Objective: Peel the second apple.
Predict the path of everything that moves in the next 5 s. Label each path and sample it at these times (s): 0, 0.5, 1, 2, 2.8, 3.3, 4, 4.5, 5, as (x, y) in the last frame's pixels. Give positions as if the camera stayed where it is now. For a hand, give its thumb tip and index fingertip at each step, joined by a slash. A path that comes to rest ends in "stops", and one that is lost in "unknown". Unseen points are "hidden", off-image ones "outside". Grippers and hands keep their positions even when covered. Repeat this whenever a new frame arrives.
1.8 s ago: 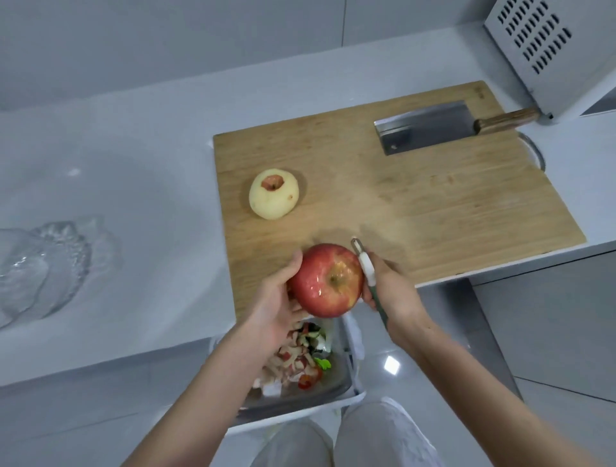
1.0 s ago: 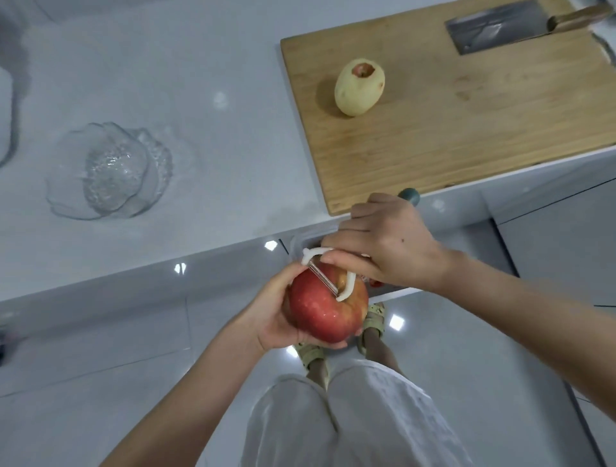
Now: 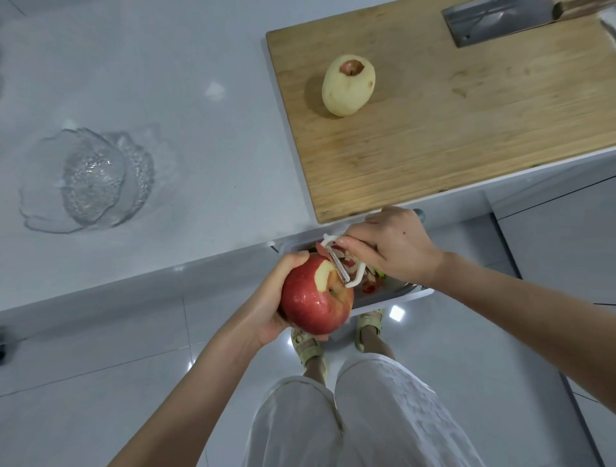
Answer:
large red apple: (317, 295) (312, 269) (313, 257) (315, 257) (316, 275) (312, 266) (316, 272) (335, 291) (317, 267)
white peeler with green handle: (364, 254) (379, 270) (363, 260) (377, 236) (374, 239) (387, 261) (363, 244) (353, 240) (377, 247)
left hand: (316, 257)/(326, 269) (302, 236)/(315, 241) (308, 234)/(304, 233) (304, 219)/(338, 233) (319, 238)/(347, 281) (310, 230)/(335, 259) (315, 237)/(338, 274) (335, 251)/(349, 287) (316, 230)/(342, 263)
right hand: (341, 226)/(358, 244) (357, 253)/(378, 271) (347, 234)/(359, 261) (350, 213)/(369, 227) (347, 224)/(364, 230) (358, 224)/(385, 271) (340, 236)/(328, 233) (323, 243)/(314, 239) (354, 223)/(374, 257)

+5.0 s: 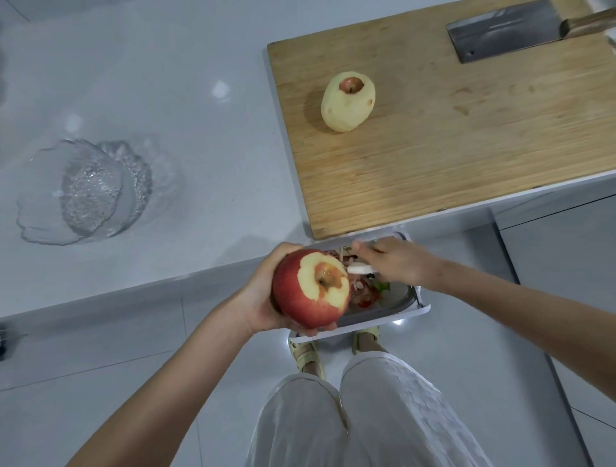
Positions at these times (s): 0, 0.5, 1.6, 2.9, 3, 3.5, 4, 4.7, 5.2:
large red apple: (311, 288) (318, 283) (318, 298) (299, 272) (302, 275) (309, 291) (308, 292) (307, 285) (308, 275)
white peeler with green handle: (372, 269) (365, 285) (373, 272) (364, 274) (346, 275) (349, 282) (373, 275) (362, 270) (379, 275)
left hand: (310, 251)/(337, 283) (322, 242)/(316, 260) (318, 289)/(322, 281) (303, 268)/(307, 262) (305, 271)/(308, 263) (307, 276)/(320, 280) (302, 280)/(324, 282) (317, 268)/(314, 267) (311, 277)/(315, 263)
right hand: (350, 243)/(369, 278) (353, 263)/(353, 286) (357, 248)/(343, 242) (329, 287)/(322, 242) (326, 273)/(318, 249) (330, 264)/(311, 254) (353, 251)/(340, 259) (344, 252)/(330, 246) (362, 260)/(355, 272)

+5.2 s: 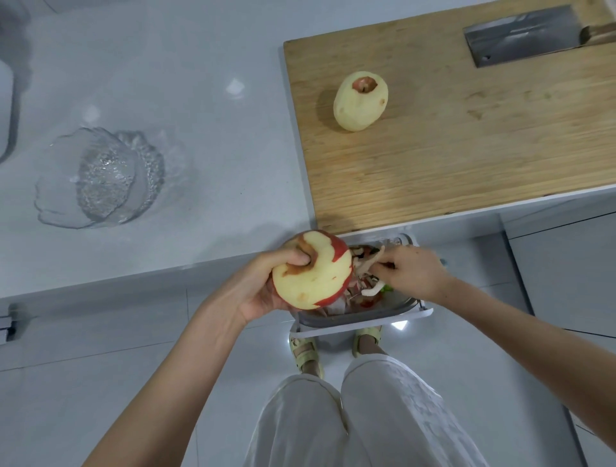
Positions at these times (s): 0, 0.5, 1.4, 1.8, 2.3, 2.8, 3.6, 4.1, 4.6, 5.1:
large red apple: (312, 270) (309, 264) (314, 282) (309, 271) (311, 269) (308, 281) (314, 264) (302, 266) (307, 272) (307, 271)
white peeler with green handle: (382, 274) (384, 280) (376, 272) (382, 280) (352, 270) (371, 257) (373, 256) (361, 261) (354, 263) (361, 265)
left hand: (315, 271)/(319, 259) (314, 258)/(315, 249) (313, 285)/(336, 275) (319, 268)/(317, 256) (324, 261)/(326, 254) (298, 271)/(319, 264) (319, 266)/(322, 251) (310, 260)/(303, 245) (317, 268)/(305, 251) (307, 262)/(313, 255)
right hand: (366, 259)/(359, 271) (365, 260)/(366, 286) (356, 252)/(356, 259) (357, 259)/(385, 290) (335, 253)/(335, 250) (352, 235)/(347, 235) (339, 272)/(337, 247) (342, 244)/(338, 239) (333, 244)/(349, 254) (344, 242)/(356, 252)

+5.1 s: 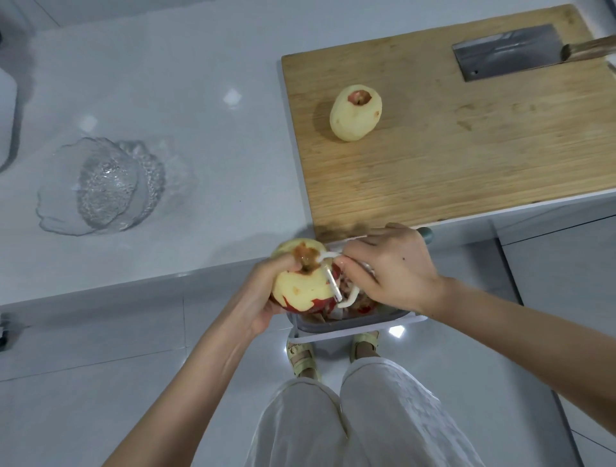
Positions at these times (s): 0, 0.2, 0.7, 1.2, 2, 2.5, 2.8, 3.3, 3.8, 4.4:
white peeler with green handle: (358, 270) (353, 275) (372, 276) (353, 260) (337, 270) (364, 265) (370, 267) (361, 260) (371, 257) (358, 261)
left hand: (306, 267)/(311, 260) (308, 274)/(315, 269) (304, 278)/(309, 262) (317, 266)/(319, 257) (310, 263)/(312, 266) (301, 270)/(324, 284) (307, 275)/(332, 298) (308, 265)/(320, 267) (295, 262)/(307, 263) (297, 267)/(305, 266)
right hand: (341, 247)/(353, 257) (335, 252)/(351, 264) (360, 247)/(367, 274) (327, 249)/(328, 260) (325, 256)/(323, 247) (352, 243)/(352, 253) (357, 245)/(355, 253) (325, 273)/(332, 253) (356, 249)/(348, 237) (336, 245)/(324, 238)

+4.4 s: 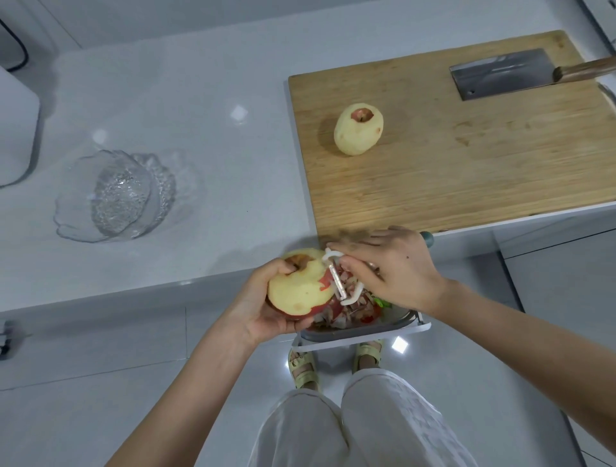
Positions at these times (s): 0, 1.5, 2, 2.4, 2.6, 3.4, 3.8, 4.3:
large red apple: (301, 283) (303, 292) (298, 291) (300, 298) (297, 301) (298, 286) (306, 287) (297, 270)
white peeler with green handle: (361, 269) (364, 273) (375, 285) (344, 286) (359, 279) (374, 284) (370, 293) (348, 295)
left hand: (302, 274)/(309, 274) (299, 282)/(312, 282) (294, 283)/(304, 283) (299, 286)/(309, 293) (293, 289)/(308, 299) (299, 282)/(310, 270) (310, 292)/(312, 263) (295, 263)/(306, 260)
right hand: (340, 252)/(328, 246) (327, 278)/(334, 277) (341, 294)/(348, 259) (318, 271)/(309, 256) (335, 263)/(323, 254) (357, 263)/(372, 288) (340, 280)/(353, 291) (339, 260)/(339, 300)

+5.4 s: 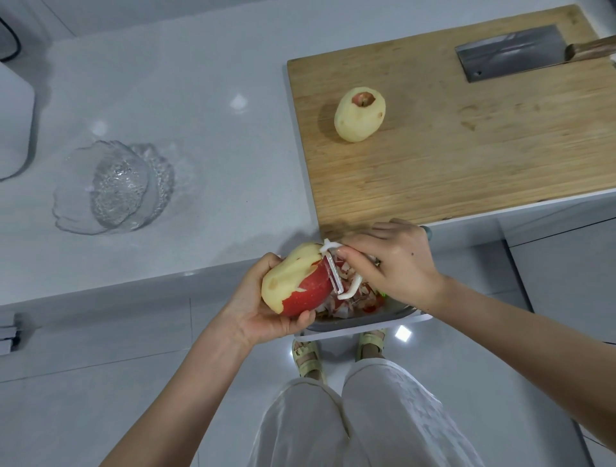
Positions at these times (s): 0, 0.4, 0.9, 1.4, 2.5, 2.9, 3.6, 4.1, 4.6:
white peeler with green handle: (359, 263) (367, 272) (340, 269) (359, 265) (363, 266) (364, 274) (352, 276) (353, 269) (361, 259)
left hand: (299, 270)/(323, 281) (296, 263)/(335, 270) (305, 263)/(315, 268) (295, 268)/(317, 270) (286, 274)/(304, 269) (295, 278)/(307, 270) (303, 261)/(328, 269) (292, 257)/(304, 261) (293, 264)/(310, 269)
right hand: (339, 238)/(340, 240) (349, 247)/(351, 264) (321, 247)/(324, 244) (339, 238)/(346, 248) (344, 243)/(350, 254) (346, 241)/(344, 268) (351, 243)/(338, 273) (342, 238)/(339, 254) (345, 237)/(344, 245)

